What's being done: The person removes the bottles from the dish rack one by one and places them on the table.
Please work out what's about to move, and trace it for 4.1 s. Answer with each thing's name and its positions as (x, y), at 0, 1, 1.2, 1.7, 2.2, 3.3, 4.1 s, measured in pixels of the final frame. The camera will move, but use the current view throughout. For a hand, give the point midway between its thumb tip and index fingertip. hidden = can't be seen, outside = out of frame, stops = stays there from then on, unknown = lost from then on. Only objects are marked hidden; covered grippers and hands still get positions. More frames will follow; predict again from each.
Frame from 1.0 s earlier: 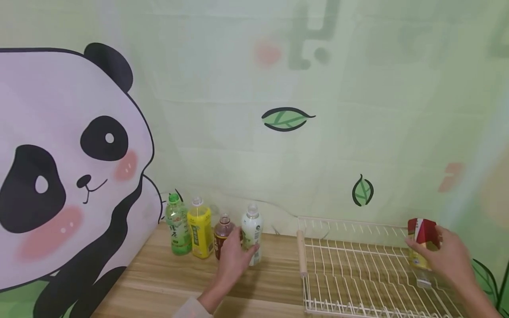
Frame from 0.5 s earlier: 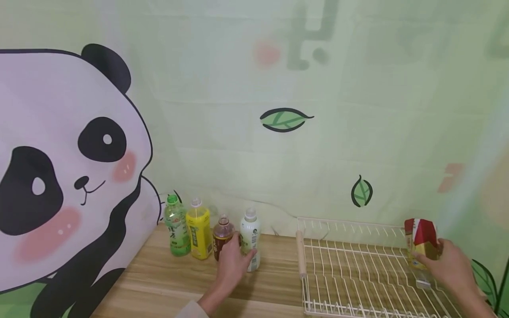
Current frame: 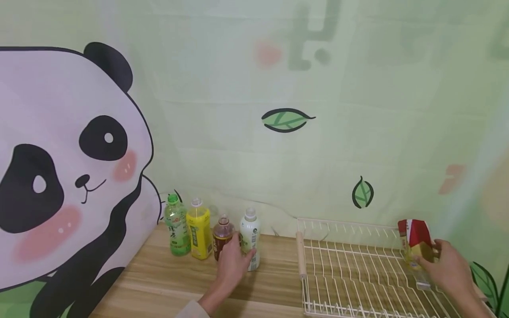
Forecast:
red and gold labeled bottle: (418, 248) (412, 247) (411, 247) (410, 243) (398, 232) (329, 246) (321, 250)
left hand: (247, 235) (246, 235) (245, 235) (244, 238) (250, 250) (314, 237) (309, 241)
right hand: (409, 241) (397, 250) (396, 250) (395, 245) (387, 232) (326, 244) (317, 246)

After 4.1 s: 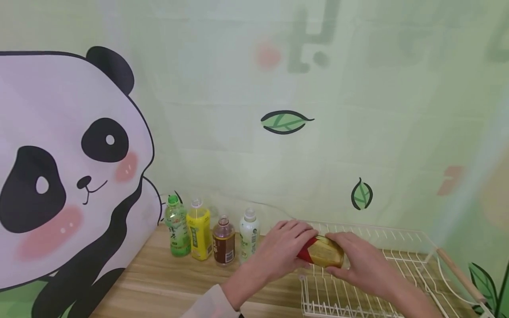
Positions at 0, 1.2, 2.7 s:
red and gold labeled bottle: (320, 251) (295, 238) hidden
left hand: (308, 242) (285, 233) unknown
right hand: (316, 246) (337, 238) unknown

